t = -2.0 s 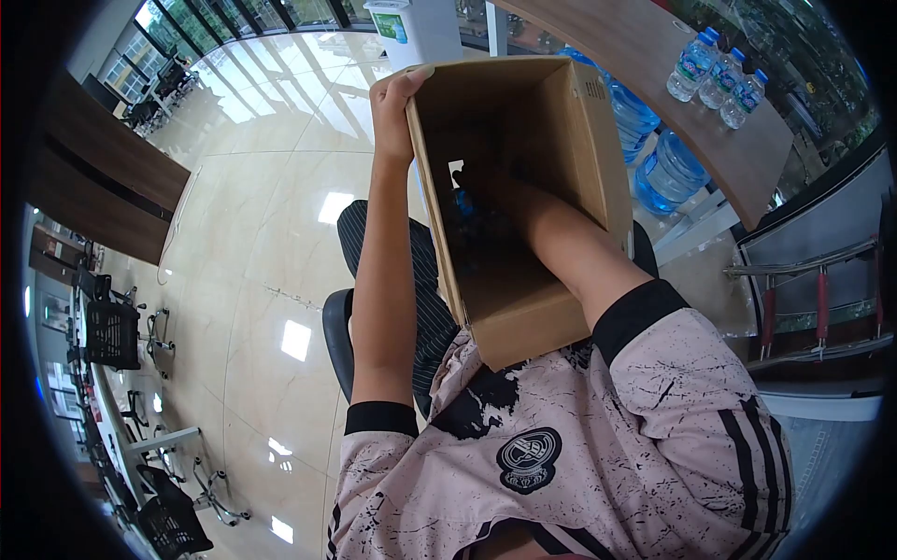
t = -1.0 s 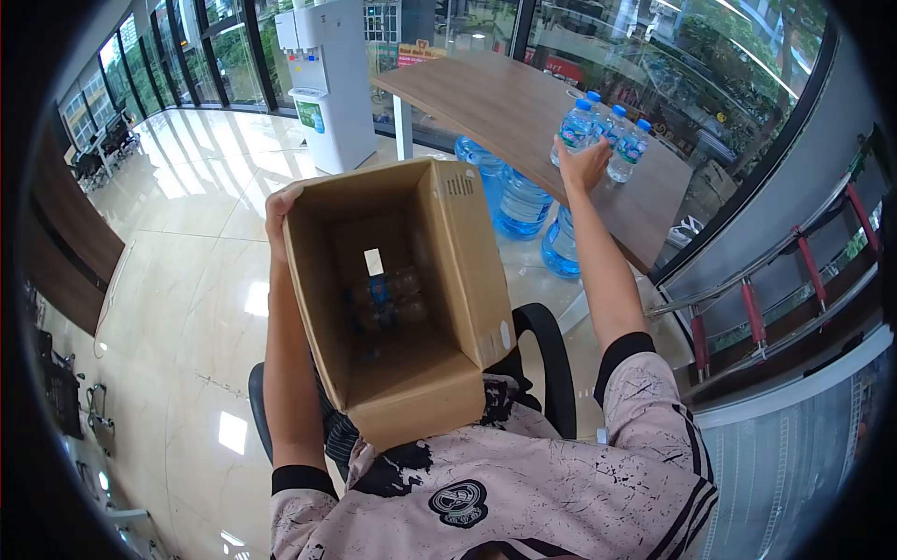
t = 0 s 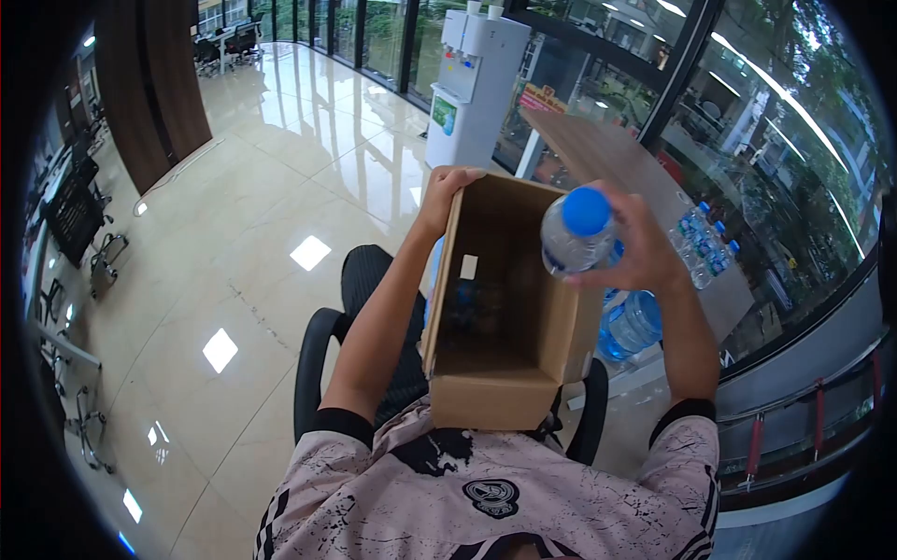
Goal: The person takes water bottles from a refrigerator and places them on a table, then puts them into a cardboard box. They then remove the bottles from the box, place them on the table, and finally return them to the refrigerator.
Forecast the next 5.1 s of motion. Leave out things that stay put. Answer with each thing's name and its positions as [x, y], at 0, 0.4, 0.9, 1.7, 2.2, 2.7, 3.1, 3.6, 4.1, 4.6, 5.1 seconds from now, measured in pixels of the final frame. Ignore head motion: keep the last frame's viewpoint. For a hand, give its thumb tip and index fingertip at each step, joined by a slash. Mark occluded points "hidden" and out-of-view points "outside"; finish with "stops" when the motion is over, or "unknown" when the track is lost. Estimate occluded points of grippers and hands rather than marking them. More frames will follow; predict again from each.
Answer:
open cardboard box: [507, 298] [511, 301] [507, 284] [514, 298] [526, 302] [492, 285] [506, 293] [514, 280] stops
small water bottle with blue cap: [579, 235] [486, 278] [470, 245] hidden hidden hidden hidden hidden hidden hidden hidden
small water bottle with blue cap: [715, 265] [715, 265] [715, 265] [715, 265] [715, 265] [715, 265] [713, 262] [719, 269] [538, 278] [493, 242] hidden
left hand: [472, 172]/[480, 192] [476, 169]/[487, 187] [463, 154]/[482, 166] [476, 168]/[493, 182] [501, 170]/[506, 188] [426, 159]/[453, 169] [453, 172]/[472, 179] [461, 168]/[474, 183] [463, 169]/[479, 174] [468, 169]/[478, 184] [473, 164]/[488, 175]
right hand: [577, 274]/[584, 195] [515, 294]/[497, 255] [470, 253]/[467, 232] [462, 267]/[462, 250] [454, 264]/[450, 248] [689, 214]/[701, 210] [702, 267]/[726, 276] [705, 261]/[724, 265] [555, 288]/[539, 236] [518, 255]/[498, 227] [481, 247]/[477, 233]

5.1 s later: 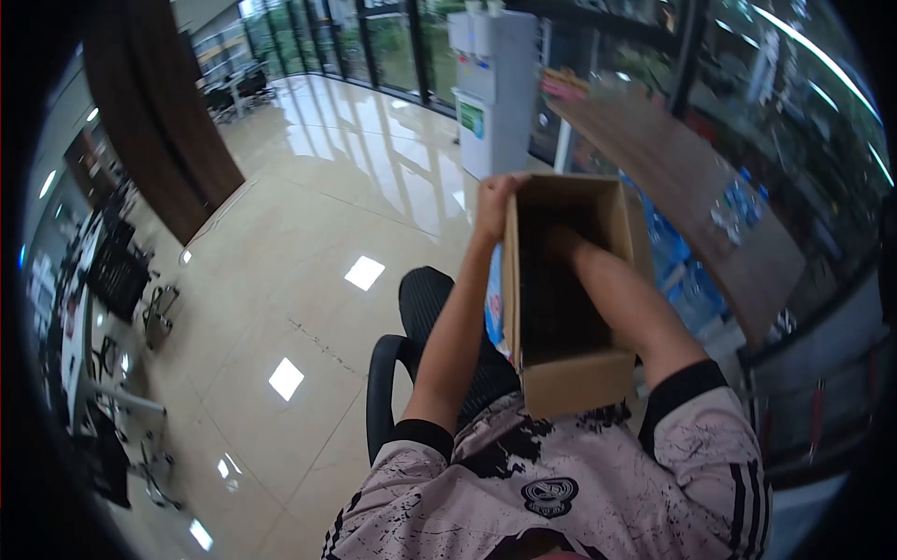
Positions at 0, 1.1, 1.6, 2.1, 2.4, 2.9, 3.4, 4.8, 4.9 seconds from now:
open cardboard box: [572, 291] [571, 299] [572, 300] [547, 288] [554, 294] [566, 288] [567, 294] [570, 288] [571, 288]
small water bottle with blue cap: [747, 213] [747, 213] [747, 213] [747, 213] [747, 213] [752, 216] [660, 219] [527, 298] [527, 297]
left hand: [510, 175]/[528, 183] [511, 182]/[523, 194] [512, 181]/[522, 195] [462, 178]/[493, 181] [470, 178]/[493, 187] [495, 177]/[518, 185] [506, 168]/[532, 172] stops
right hand: [533, 253]/[527, 239] [518, 241]/[518, 234] [513, 244]/[510, 236] [721, 144]/[706, 138] [740, 214]/[762, 226] [737, 220]/[754, 220] [667, 270]/[657, 214] [532, 307]/[527, 303] [530, 304]/[525, 300]

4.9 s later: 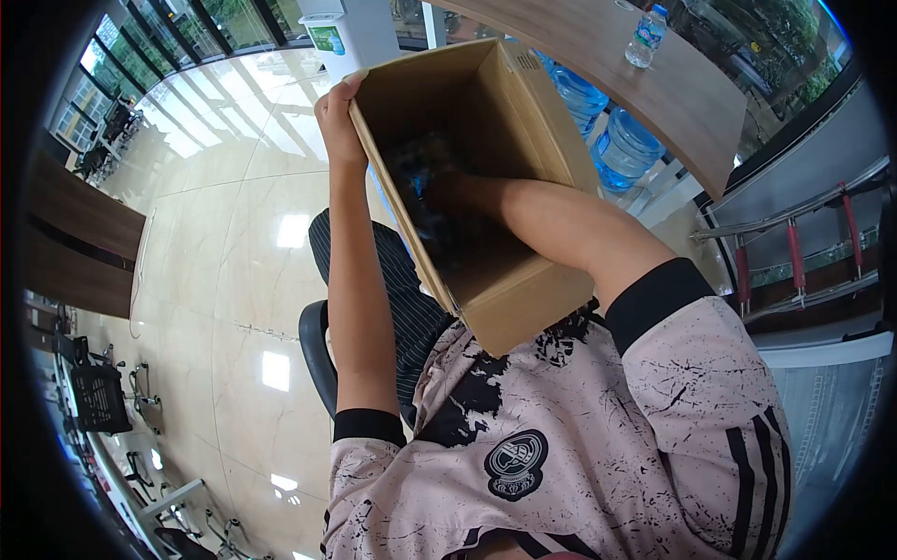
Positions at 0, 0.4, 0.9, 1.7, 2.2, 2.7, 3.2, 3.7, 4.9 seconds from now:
small water bottle with blue cap: [646, 36] [646, 36] [646, 36] [647, 35] outside [439, 174] [410, 169] [424, 189] hidden
left hand: [345, 81]/[371, 77] [350, 81]/[376, 80] [354, 89]/[383, 85] [344, 96]/[375, 96] [344, 95]/[366, 107] [320, 101]/[351, 92] [339, 97]/[363, 101] [337, 96]/[362, 98] [369, 123]/[320, 147]
right hand: [446, 209]/[439, 206] [444, 211]/[441, 211] [448, 231]/[438, 210] [628, 32]/[666, 45] [591, 9]/outside [479, 189]/[427, 156] [431, 189]/[421, 180] [416, 187]/[403, 175] [537, 152]/[564, 158]

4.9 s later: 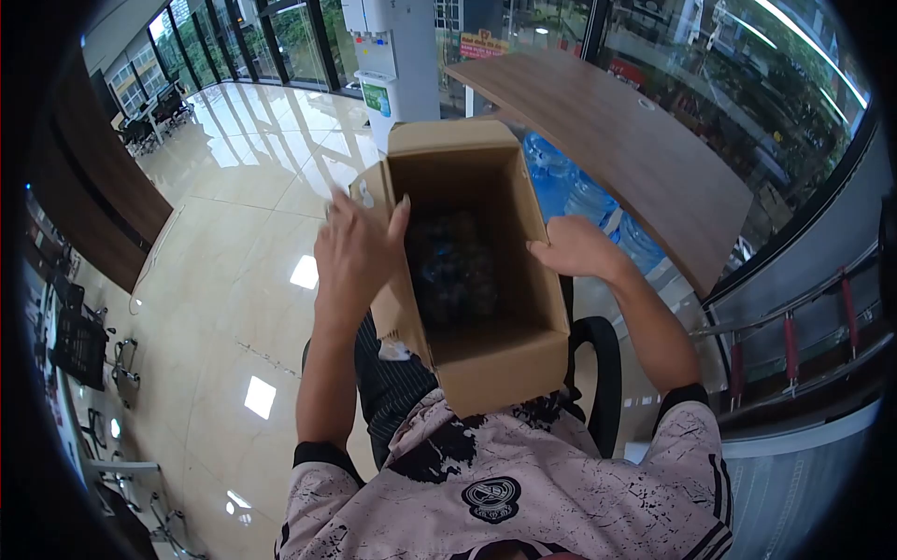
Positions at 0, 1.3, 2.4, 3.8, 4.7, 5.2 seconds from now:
open cardboard box: [469, 266] [448, 233] stops
left hand: [398, 202]/[355, 211] [421, 226]/[415, 230] [443, 306]/[434, 305] [447, 298]/[442, 300] [450, 301]/[445, 304] [453, 299]/[450, 301]
right hand: [535, 247]/[559, 255] [474, 230]/[486, 238] [450, 303]/[460, 309] [450, 300]/[454, 299] [453, 301]/[456, 300] [457, 298]/[460, 297]

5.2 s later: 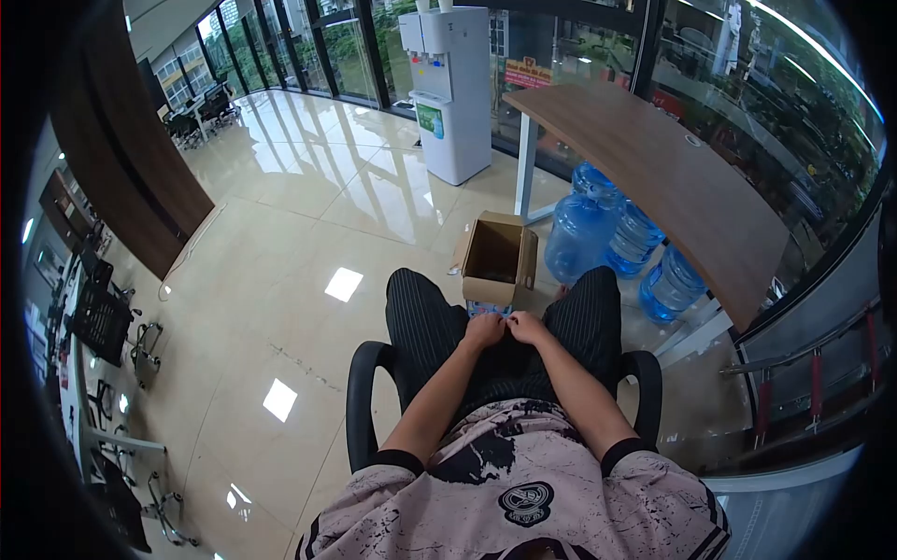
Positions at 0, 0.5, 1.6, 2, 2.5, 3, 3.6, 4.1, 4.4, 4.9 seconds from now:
open cardboard box: [496, 262] [496, 262] [485, 162] [506, 8] [607, 37] [635, 55] [638, 67] [631, 87] stops
black mesh-back office chair: [505, 375] [505, 375] [505, 375] [505, 375] [505, 375] [505, 375] [511, 459] [512, 469] [502, 458] [396, 432]
left hand: [503, 320]/[499, 322] [491, 306]/[479, 295] [447, 146]/[436, 155] outside [571, 12]/[555, 14] [606, 27]/[592, 30] [606, 32]/[590, 45] [615, 43]/[608, 61] [601, 35]/[597, 57] [524, 92]/[517, 107]
right hand: [507, 320]/[509, 319] [515, 298]/[526, 297] [523, 171]/[538, 185] [550, 10]/[566, 27] [643, 41]/[650, 56] [665, 46]/[672, 64] [425, 351]/[399, 372] [358, 392]/[369, 399] [351, 368]/[362, 401] [299, 316]/[296, 349]

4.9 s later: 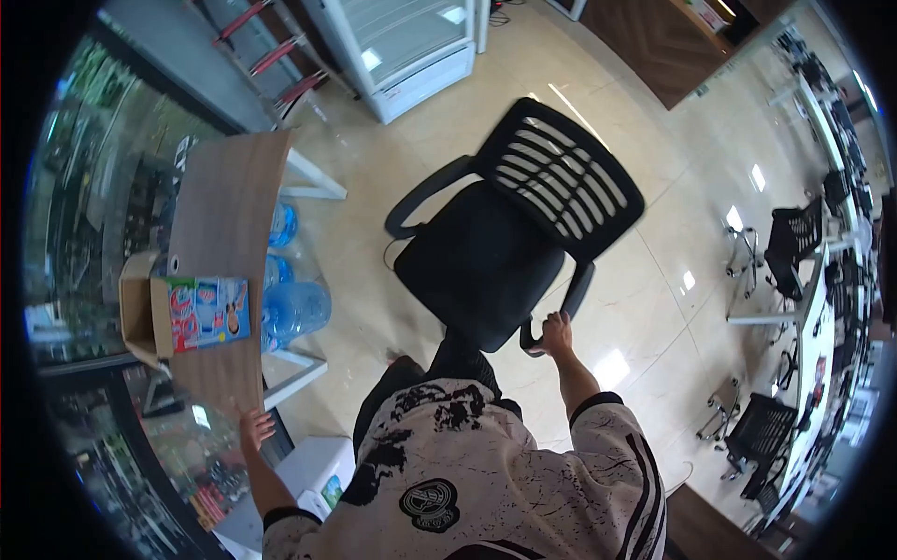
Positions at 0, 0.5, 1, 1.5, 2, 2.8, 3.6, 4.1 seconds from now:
black mesh-back office chair: [505, 238] [524, 257] [520, 250] [520, 250] hidden hidden hidden hidden
left hand: [242, 406]/[256, 409] [339, 433]/[353, 438] [391, 451]/[403, 458] [153, 411]/[165, 411] [155, 354]/[160, 367] [147, 351]/[147, 360] [219, 324]/[219, 318] [208, 324]/[213, 324]
right hand: [532, 352]/[546, 328] [535, 360]/[553, 346] [472, 339]/[477, 334] [180, 247]/[181, 235] [193, 226]/[197, 226] [141, 278]/[138, 264] [209, 146]/[219, 141] [227, 145]/[239, 138]

